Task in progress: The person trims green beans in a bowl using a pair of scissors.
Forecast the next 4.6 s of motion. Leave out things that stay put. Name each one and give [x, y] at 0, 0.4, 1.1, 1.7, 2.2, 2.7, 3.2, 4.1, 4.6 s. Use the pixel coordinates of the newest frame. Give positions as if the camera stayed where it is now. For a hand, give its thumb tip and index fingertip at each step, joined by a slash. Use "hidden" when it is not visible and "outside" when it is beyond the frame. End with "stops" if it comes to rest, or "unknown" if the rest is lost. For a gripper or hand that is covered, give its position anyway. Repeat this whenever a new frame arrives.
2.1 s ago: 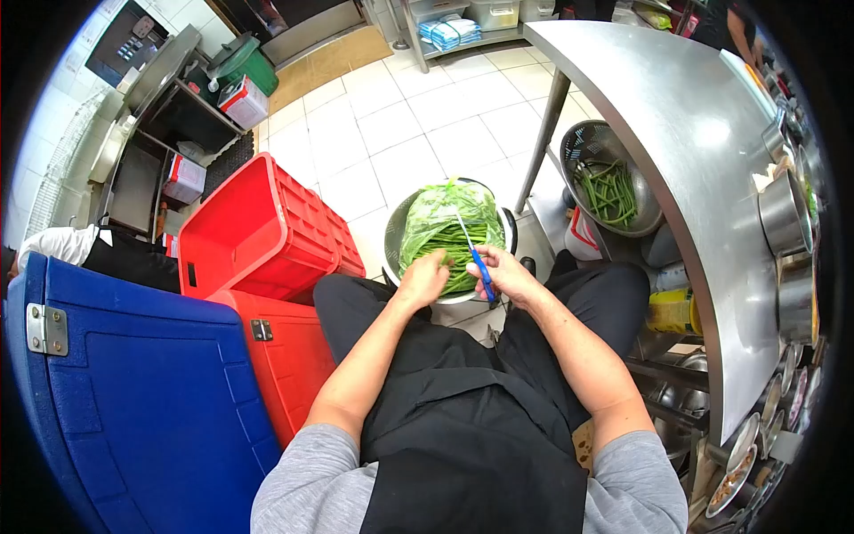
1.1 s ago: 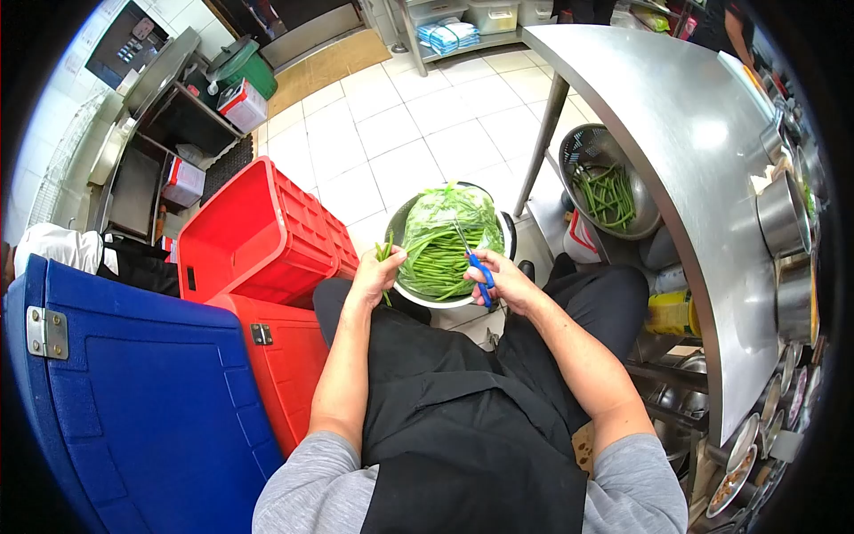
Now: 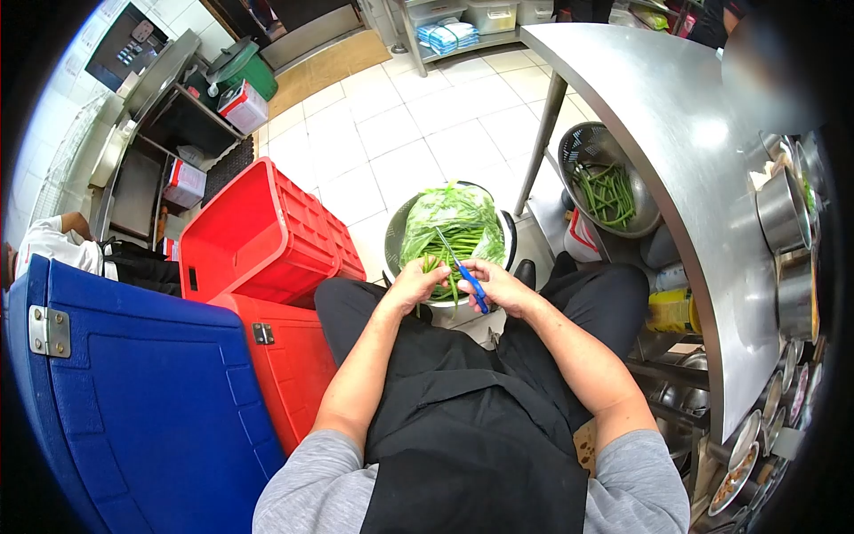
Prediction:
bunch of green beans: [435, 275] [427, 277] [406, 264] [416, 277] [405, 264] [419, 259] stops
left hand: [449, 271]/[445, 273] [441, 270]/[437, 271] [394, 244]/[402, 241] [405, 256]/[416, 253] [412, 250]/[415, 251] [432, 264]/[429, 253] [433, 269]/[427, 256] [435, 255]/[431, 251] [435, 259]/[430, 252]

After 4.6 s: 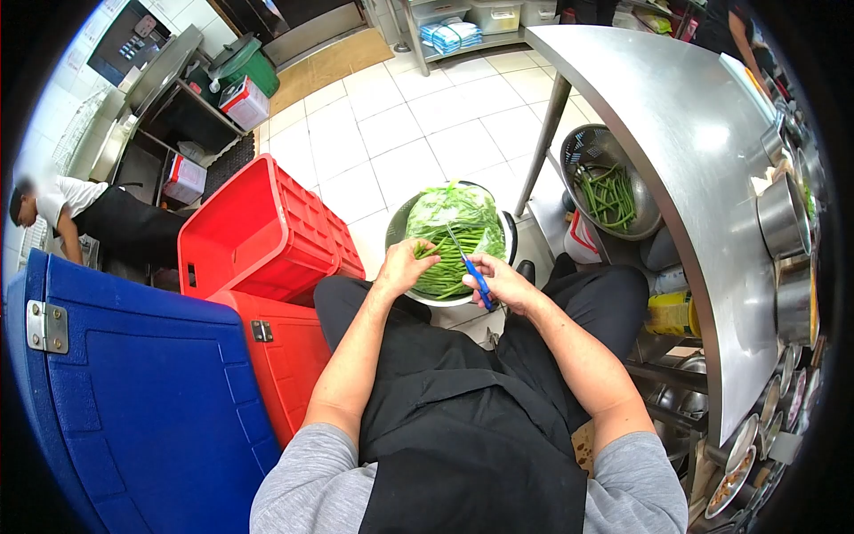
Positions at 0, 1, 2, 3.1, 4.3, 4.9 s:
left hand: [436, 258]/[431, 252] [423, 237]/[424, 237] [434, 255]/[431, 247] [428, 261]/[425, 257] [424, 240]/[421, 238] [438, 268]/[433, 259]

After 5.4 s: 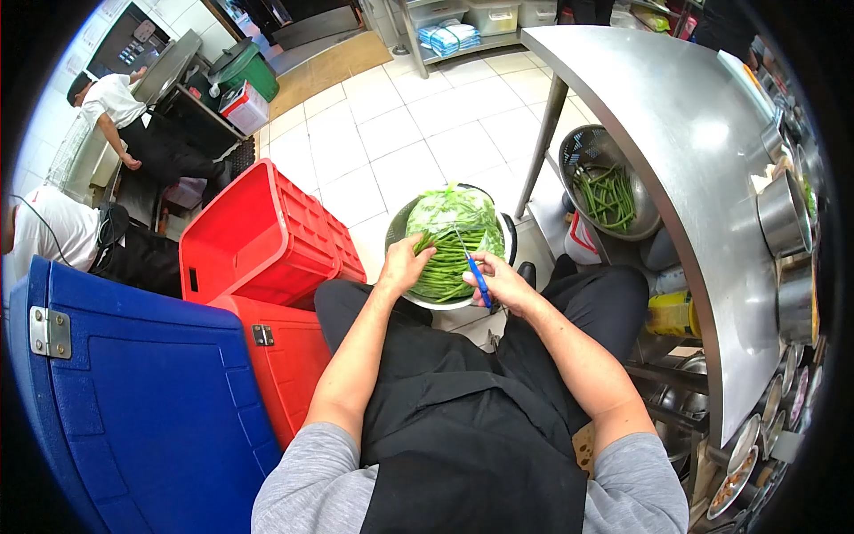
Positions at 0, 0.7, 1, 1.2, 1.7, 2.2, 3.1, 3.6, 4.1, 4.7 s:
blue-handled scissors: [471, 263] [467, 268] [462, 268] [462, 269] [463, 265] [461, 286] [464, 270] [475, 266] [470, 264] [468, 269]
bunch of green beans: [419, 248] [418, 250] [398, 246] [411, 251] [419, 256] [463, 223] hidden hidden hidden hidden
left hand: [431, 250]/[426, 242] [431, 248]/[428, 243] [395, 224]/[400, 224] [402, 228]/[407, 225] [408, 234]/[414, 231] [450, 200]/[458, 202] [425, 228]/[425, 228] [425, 275]/[427, 264] [431, 248]/[433, 240] [424, 240]/[424, 234]
right hand: [464, 277]/[467, 259] [463, 285]/[465, 266] [462, 280]/[459, 269] [466, 277]/[457, 270] [465, 275]/[457, 265] [457, 302]/[456, 282] [459, 289]/[462, 268] [471, 287]/[472, 264] [467, 281]/[467, 261] [465, 285]/[463, 265]

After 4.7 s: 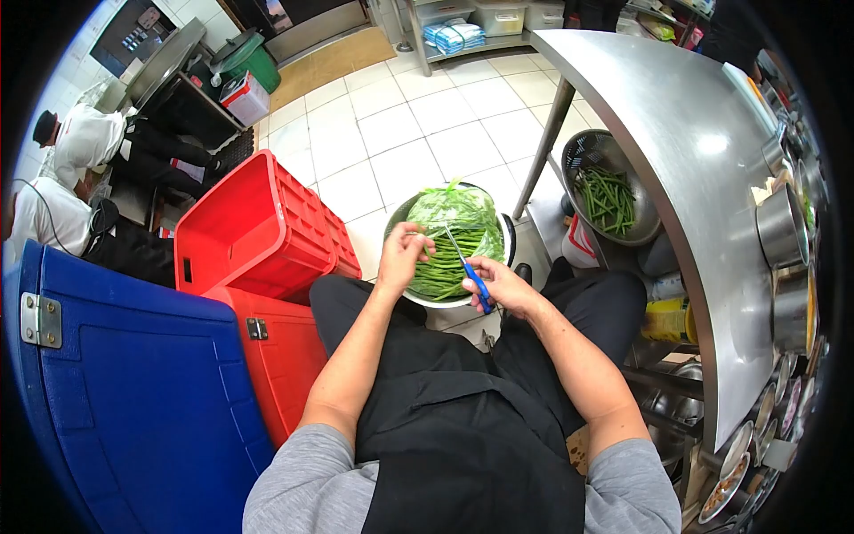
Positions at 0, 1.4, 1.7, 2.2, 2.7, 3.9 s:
bunch of green beans: [422, 238] [415, 246] [433, 258] [430, 254] [430, 248] [408, 242]
left hand: [424, 237]/[424, 230] [419, 243]/[414, 242] [442, 263]/[440, 255] [440, 256]/[438, 249] [443, 246]/[444, 240] [393, 232]/[404, 232]

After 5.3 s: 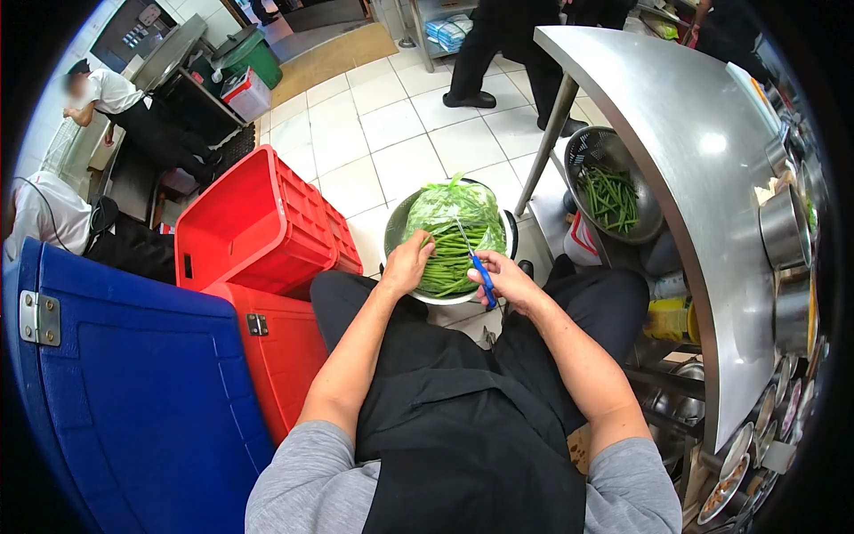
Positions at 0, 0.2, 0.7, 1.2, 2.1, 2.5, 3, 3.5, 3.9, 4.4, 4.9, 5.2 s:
bunch of green beans: [424, 244] [423, 244] [423, 244] [413, 251] [427, 246] [436, 248] [429, 247] [422, 249] [416, 253] [422, 255] [436, 254] [442, 250]
left hand: [432, 247]/[430, 244] [429, 245]/[428, 242] [431, 245]/[433, 241] [416, 245]/[415, 236] [431, 238]/[432, 243] [445, 251]/[441, 244] [437, 247]/[433, 242] [432, 250]/[431, 245] [418, 246]/[418, 239] [425, 249]/[425, 241] [450, 253]/[449, 245] [454, 256]/[453, 246]
right hand: [469, 272]/[471, 259] [469, 273]/[470, 258] [467, 277]/[465, 258] [464, 282]/[460, 270] [469, 276]/[467, 263] [471, 270]/[473, 257] [471, 272]/[471, 256] [465, 282]/[463, 264] [464, 282]/[459, 271] [465, 282]/[460, 267] [472, 269]/[472, 258] [472, 271]/[472, 257]

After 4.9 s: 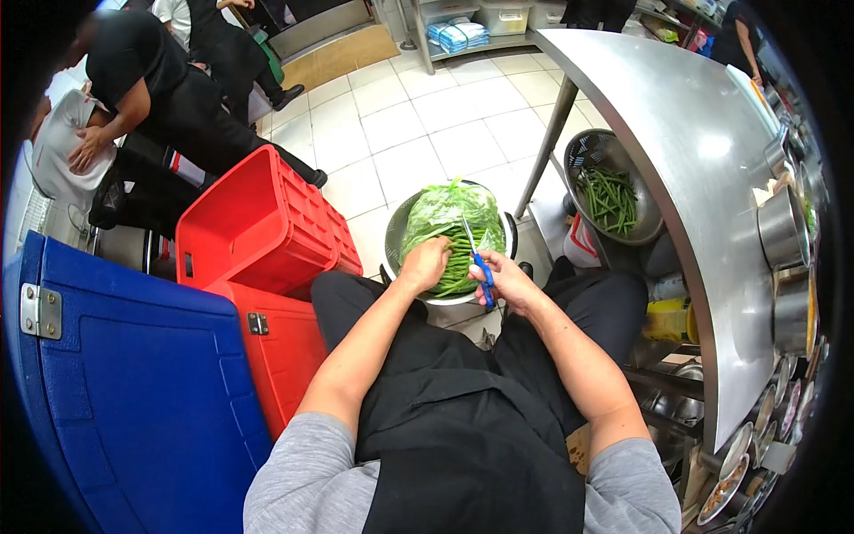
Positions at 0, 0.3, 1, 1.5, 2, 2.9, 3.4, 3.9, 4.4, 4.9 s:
bunch of green beans: [436, 254] [442, 250] [407, 258] [425, 267] [415, 247] [419, 257] [430, 253] [426, 250] [412, 252] [420, 254]
left hand: [450, 253]/[449, 245] [454, 256]/[453, 246] [417, 260]/[415, 255] [433, 274]/[431, 270] [434, 242]/[424, 239] [427, 240]/[428, 245] [439, 254]/[437, 245] [435, 251]/[432, 244] [423, 253]/[419, 245] [434, 256]/[428, 244]
right hand: [472, 269]/[471, 258] [472, 271]/[472, 257] [470, 274]/[467, 260] [463, 285]/[458, 267] [466, 275]/[461, 263] [463, 282]/[459, 269] [468, 275]/[468, 262] [473, 266]/[474, 254] [470, 270]/[467, 254] [466, 278]/[462, 259]

